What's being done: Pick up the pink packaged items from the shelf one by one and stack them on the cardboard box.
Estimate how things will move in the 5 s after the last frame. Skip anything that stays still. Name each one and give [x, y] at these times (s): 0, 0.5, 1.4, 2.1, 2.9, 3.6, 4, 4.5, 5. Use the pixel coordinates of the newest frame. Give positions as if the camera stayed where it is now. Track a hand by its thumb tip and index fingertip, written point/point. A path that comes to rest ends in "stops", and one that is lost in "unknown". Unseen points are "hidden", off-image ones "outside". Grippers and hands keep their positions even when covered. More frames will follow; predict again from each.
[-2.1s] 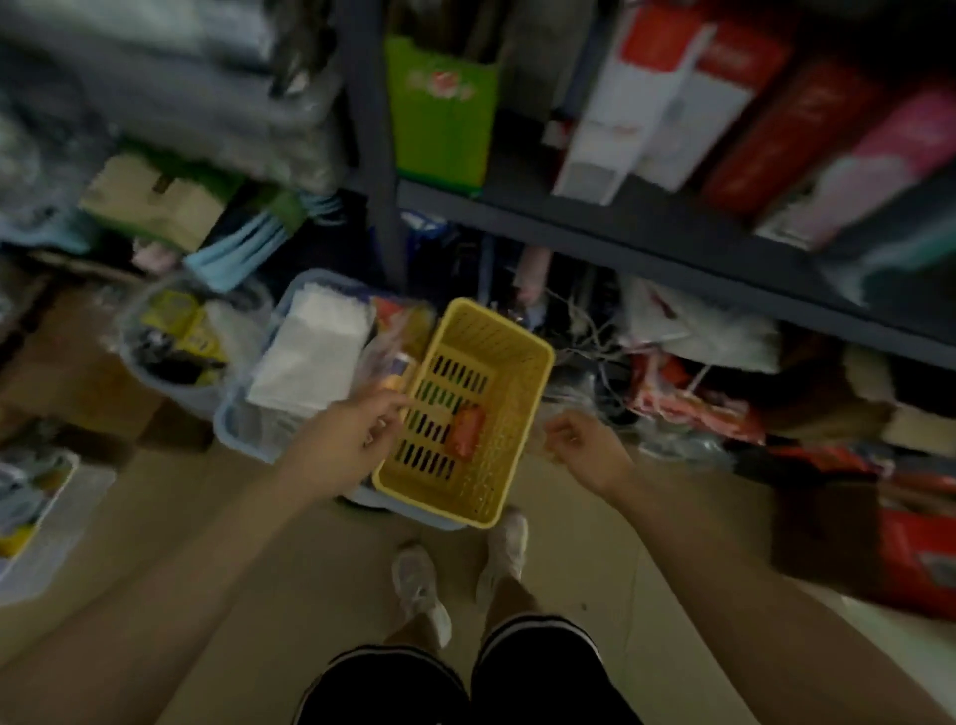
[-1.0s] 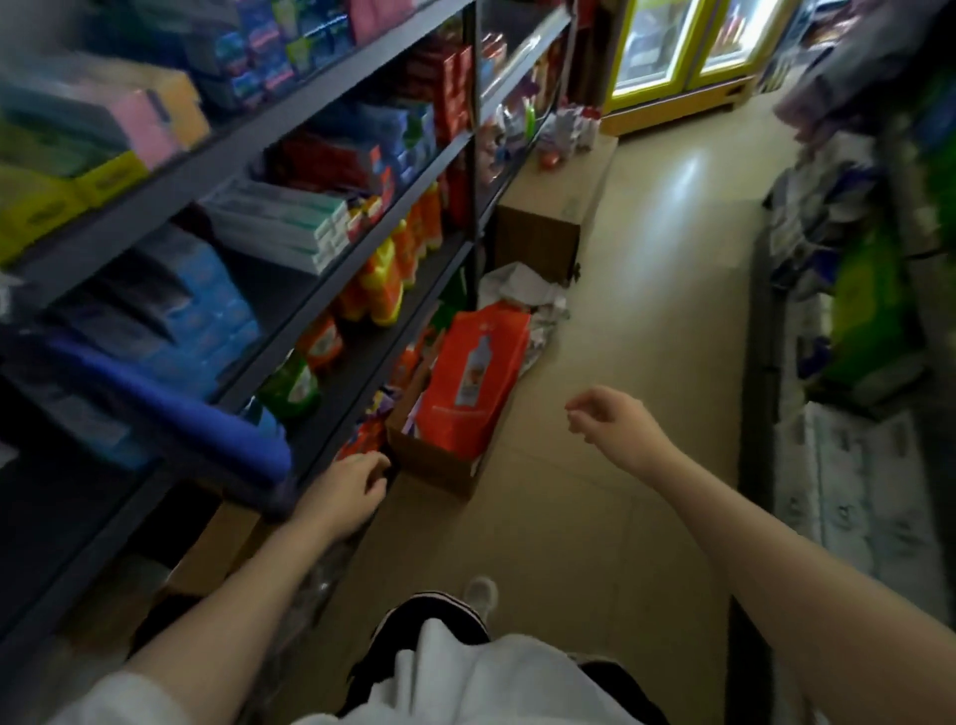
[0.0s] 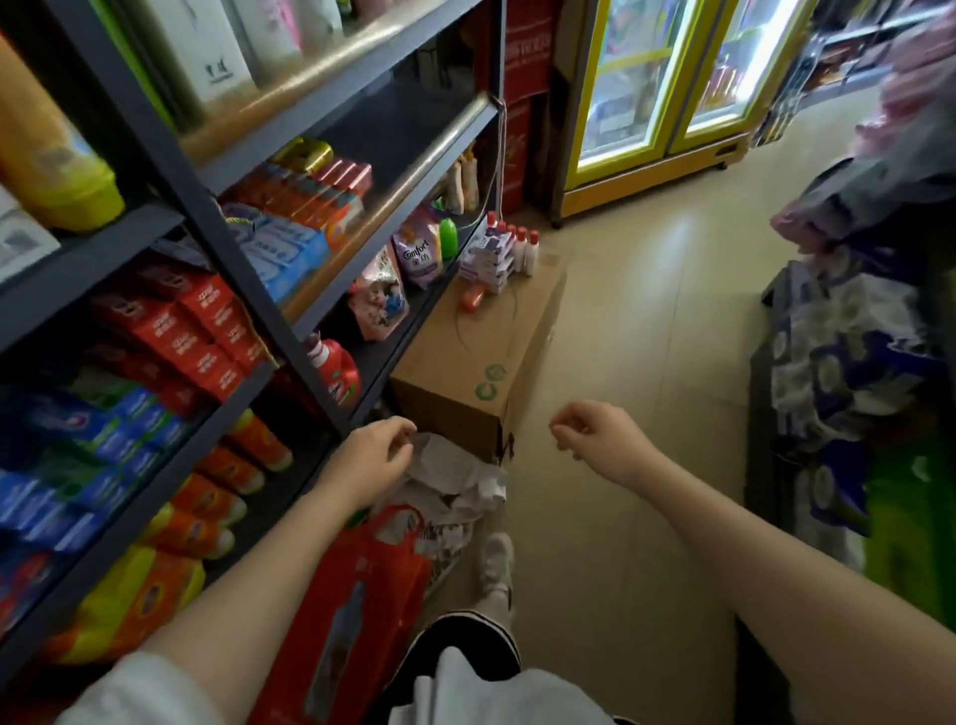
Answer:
pink wrapped soap bar: [357, 179] [357, 179] [357, 179] [381, 169] [451, 194] [480, 234] [491, 288] [497, 306] [497, 293]
left hand: [411, 441]/[417, 426] [407, 234]/[413, 228] [383, 236]/[344, 205] [392, 183]/[359, 170] [440, 211]/[429, 197] [473, 241]/[463, 242] [493, 291]/[480, 295] [493, 309]/[480, 317] [408, 204]/[385, 192]
right hand: [555, 426]/[551, 427] [500, 252]/[502, 255] [381, 178]/[365, 174] [392, 172]/[383, 164] [463, 194]/[446, 181] [491, 223]/[475, 222] [498, 241]/[494, 243] [486, 244]/[481, 248] [412, 170]/[406, 175]

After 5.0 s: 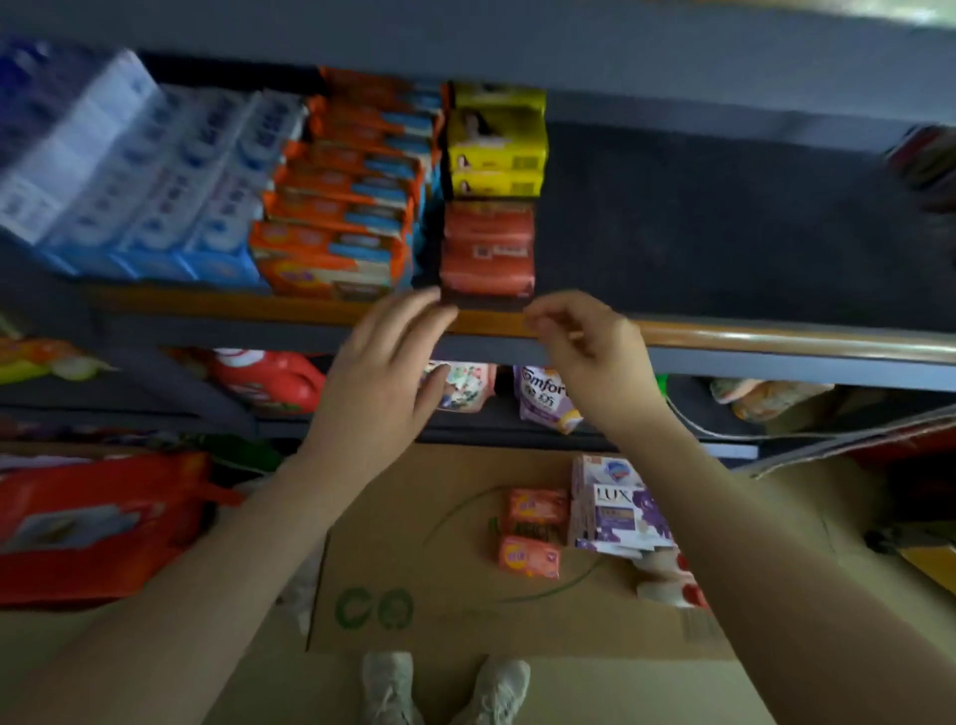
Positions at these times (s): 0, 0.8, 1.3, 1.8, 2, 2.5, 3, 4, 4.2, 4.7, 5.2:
pink wrapped soap bar: [487, 269] [488, 266] [494, 321] [516, 405] [536, 432] [546, 452] [542, 526] [523, 595] stops
pink wrapped soap bar: [488, 223] [488, 223] [488, 223] [488, 223] [488, 223] [488, 223] [488, 223] [488, 223] [488, 223] [480, 225] [477, 258]
left hand: [446, 357]/[440, 301] [416, 327]/[404, 236] [496, 326]/[478, 255] [507, 429]/[490, 366] [524, 456]/[508, 395] [510, 428]/[558, 483] [532, 511]/[523, 509] [503, 490]/[504, 481] [455, 356]/[446, 289] [402, 344]/[382, 231] [447, 272]/[433, 196]
right hand: [545, 320]/[524, 316] [503, 287]/[499, 241] [519, 351]/[512, 315] [528, 422]/[532, 380] [550, 442]/[556, 400] [575, 483]/[593, 393] [565, 547]/[568, 504] [573, 451]/[563, 451] [555, 330]/[544, 313] [480, 253]/[487, 193] [480, 305]/[470, 233]

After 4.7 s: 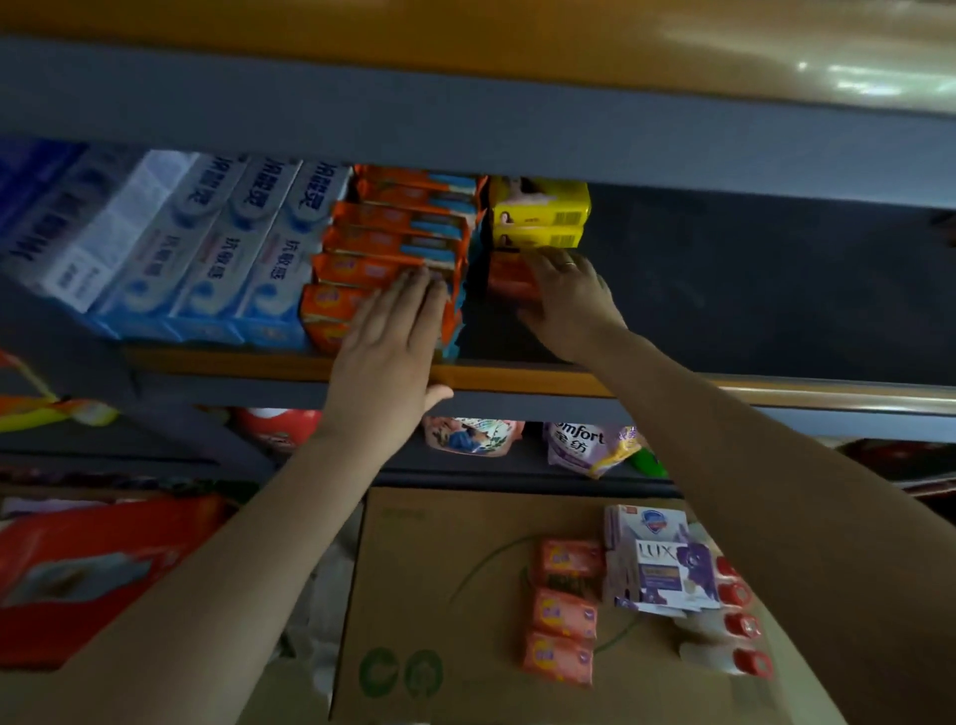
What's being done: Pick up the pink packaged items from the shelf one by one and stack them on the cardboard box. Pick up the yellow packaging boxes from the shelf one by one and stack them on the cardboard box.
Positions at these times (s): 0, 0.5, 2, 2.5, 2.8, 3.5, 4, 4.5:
pink wrapped soap bar: [518, 275] [540, 326] [603, 560] [610, 588] [567, 621] stops
left hand: [442, 400]/[425, 287] [515, 346]/[494, 263] [574, 543]/[599, 578] [580, 574]/[580, 565] [545, 614]/[534, 601] [549, 523]/[547, 488] [466, 386]/[451, 255] [450, 411]/[437, 275]
right hand: [519, 304]/[525, 243] [541, 373]/[532, 300] [637, 567]/[623, 500] [651, 555]/[654, 588] [655, 569]/[652, 584] [636, 486]/[631, 491] [550, 254]/[551, 201] [532, 249]/[586, 183]

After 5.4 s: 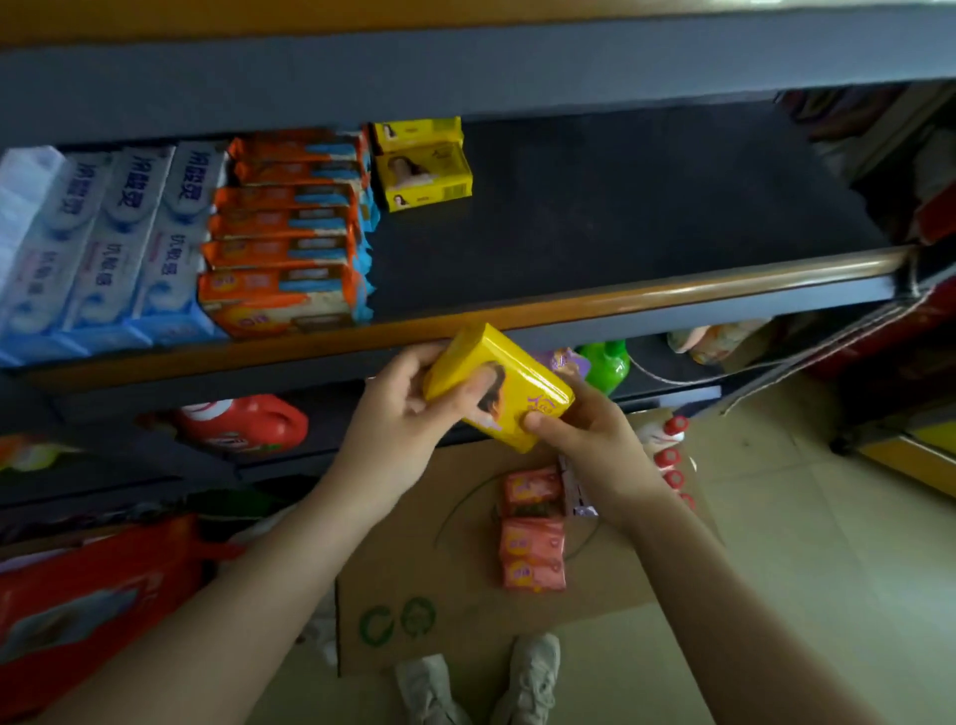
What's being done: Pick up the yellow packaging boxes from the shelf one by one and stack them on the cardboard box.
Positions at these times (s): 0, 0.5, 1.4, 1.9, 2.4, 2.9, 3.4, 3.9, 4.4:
yellow soap box: [497, 387] [561, 506] [630, 568] [602, 544] stops
yellow soap box: [424, 175] [424, 175] [424, 175] [424, 175] [424, 175] [424, 175] [417, 178] [425, 219] [470, 327]
left hand: [495, 380]/[477, 360] [515, 470]/[529, 455] [582, 548]/[587, 539] [545, 571]/[499, 514] [540, 563]/[514, 521] [427, 380]/[407, 288] [392, 347]/[364, 259] [394, 345]/[365, 263] [453, 334]/[435, 261]
right hand: [520, 425]/[525, 374] [550, 533]/[565, 480] [646, 572]/[644, 572] [614, 558]/[616, 567] [640, 543]/[635, 544] [509, 290]/[494, 293] [434, 215]/[424, 158] [425, 258]/[456, 192] [475, 368]/[465, 312]

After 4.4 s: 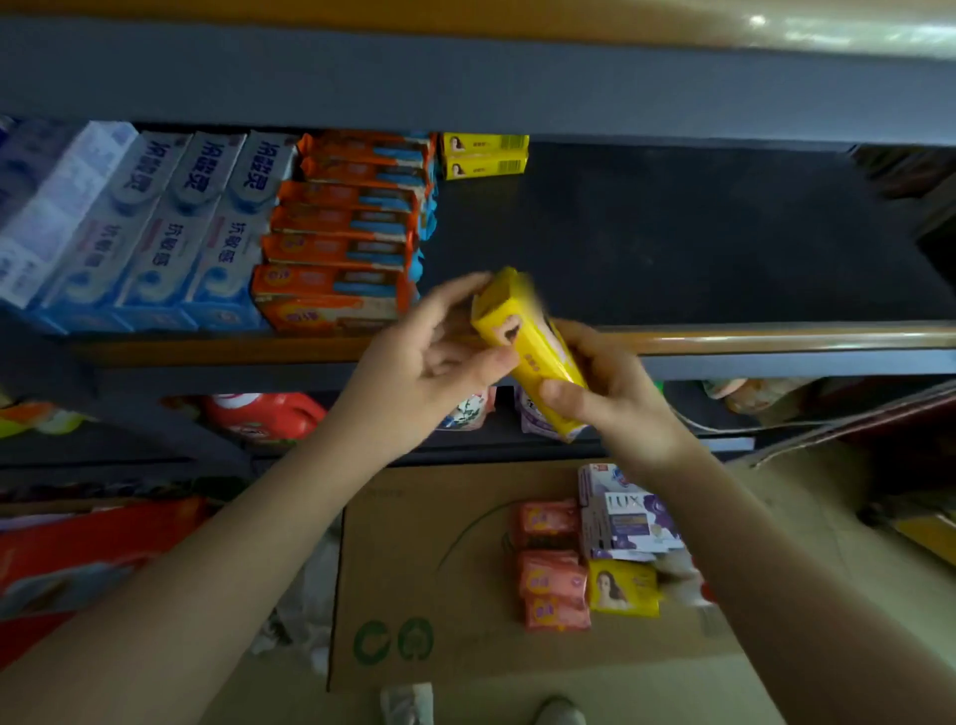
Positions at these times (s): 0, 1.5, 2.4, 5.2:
yellow soap box: [530, 353] [660, 560] [627, 579] [627, 579]
yellow soap box: [485, 143] hidden hidden [533, 251]
left hand: [516, 360]/[503, 280] [680, 583]/[643, 545] [582, 570]/[585, 549] [451, 322]/[406, 215]
right hand: [534, 398]/[521, 335] [694, 558]/[692, 549] [646, 616]/[653, 627] [542, 288]/[569, 232]

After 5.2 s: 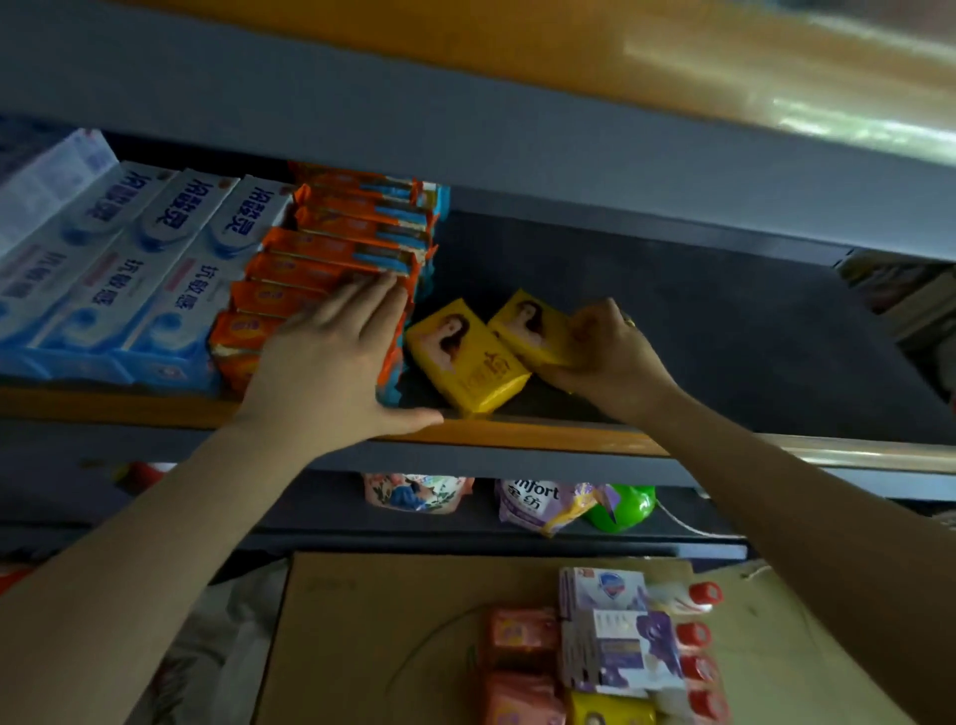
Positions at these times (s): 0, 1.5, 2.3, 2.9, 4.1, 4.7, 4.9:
yellow soap box: [538, 332] [652, 681] outside outside outside stops
yellow soap box: [466, 356] [466, 356] [466, 356] [466, 356] [462, 323] [505, 602] [548, 647]
left hand: [439, 400]/[402, 279] [597, 687]/[605, 633] outside [514, 684]/[535, 682] [342, 490]/[368, 404] [468, 537]/[490, 488] [526, 531]/[543, 546]
right hand: [541, 370]/[572, 314] outside/[716, 687] outside outside [450, 374]/[499, 310] [481, 670]/[484, 530] outside/[553, 552]

